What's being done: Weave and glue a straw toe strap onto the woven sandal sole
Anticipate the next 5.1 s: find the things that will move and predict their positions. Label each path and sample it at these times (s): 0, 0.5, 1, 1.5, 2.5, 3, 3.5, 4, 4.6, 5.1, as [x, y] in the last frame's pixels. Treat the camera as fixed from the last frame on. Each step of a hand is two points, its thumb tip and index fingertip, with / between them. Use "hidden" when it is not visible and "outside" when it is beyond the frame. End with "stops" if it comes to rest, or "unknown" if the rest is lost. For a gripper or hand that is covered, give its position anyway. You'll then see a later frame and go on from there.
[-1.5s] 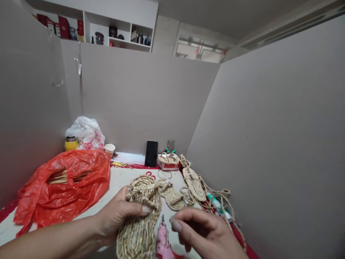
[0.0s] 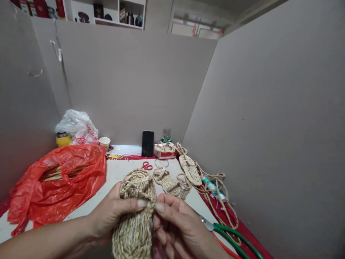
woven straw sandal sole with toe strap: [135, 216] [135, 218] [136, 219] [134, 220] [135, 195] [141, 196] [137, 201] [139, 207] [139, 212] [139, 189]
left hand: [148, 206]/[148, 196] [148, 206]/[149, 201] [151, 205]/[149, 200] [147, 208]/[144, 192] [142, 191]/[143, 176] [131, 181]/[136, 178] [129, 188]/[131, 186] [133, 186]/[134, 186] [137, 189]/[134, 190] [133, 172]/[129, 177]
right hand: [154, 203]/[157, 210] [153, 206]/[156, 217] [153, 208]/[155, 220] [151, 212]/[153, 229] [137, 204]/[144, 210] [146, 198]/[153, 202] [148, 185]/[148, 188] [141, 189]/[136, 183] [140, 192]/[133, 188] [152, 178]/[149, 175]

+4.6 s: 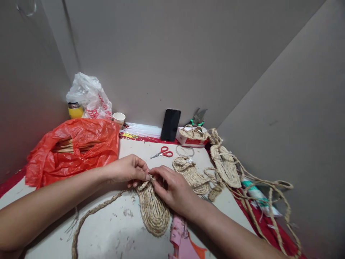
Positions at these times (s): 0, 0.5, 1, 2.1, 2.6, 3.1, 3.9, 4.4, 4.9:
woven straw sandal sole with toe strap: [153, 206] [155, 180] [167, 186] [162, 201] [188, 185] [201, 186] [181, 212] [179, 204] [171, 219]
left hand: [153, 180]/[148, 179] [149, 158]/[143, 163] [150, 168]/[142, 171] [132, 153]/[127, 159] [149, 164]/[151, 179] [135, 155]/[128, 156] [143, 170]/[143, 177] [140, 165]/[144, 151] [144, 186]/[150, 189]
right hand: [156, 181]/[148, 176] [176, 171]/[171, 166] [171, 190]/[166, 192] [178, 199]/[173, 188] [194, 193]/[186, 179] [206, 194]/[199, 182] [188, 212]/[180, 197] [190, 216]/[179, 197] [180, 223]/[167, 204]

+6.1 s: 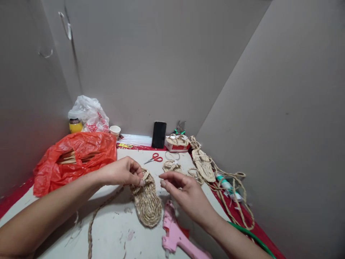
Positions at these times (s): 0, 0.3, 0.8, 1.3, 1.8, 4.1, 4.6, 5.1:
left hand: [147, 186]/[141, 184] [146, 185]/[142, 184] [148, 183]/[141, 183] [149, 185]/[144, 184] [148, 186]/[142, 187] [176, 218]/[162, 210] [151, 176]/[142, 187] [138, 147]/[132, 151]
right hand: [162, 182]/[158, 181] [152, 182]/[144, 174] [150, 183]/[141, 175] [148, 185]/[140, 175] [151, 184]/[144, 176] unknown

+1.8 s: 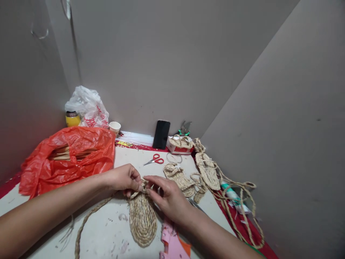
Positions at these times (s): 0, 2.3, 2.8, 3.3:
woven straw sandal sole with toe strap: [142, 215] [144, 224] stops
left hand: [147, 192]/[140, 191] [182, 245]/[162, 227] [154, 190]/[141, 202] [138, 148]/[131, 153]

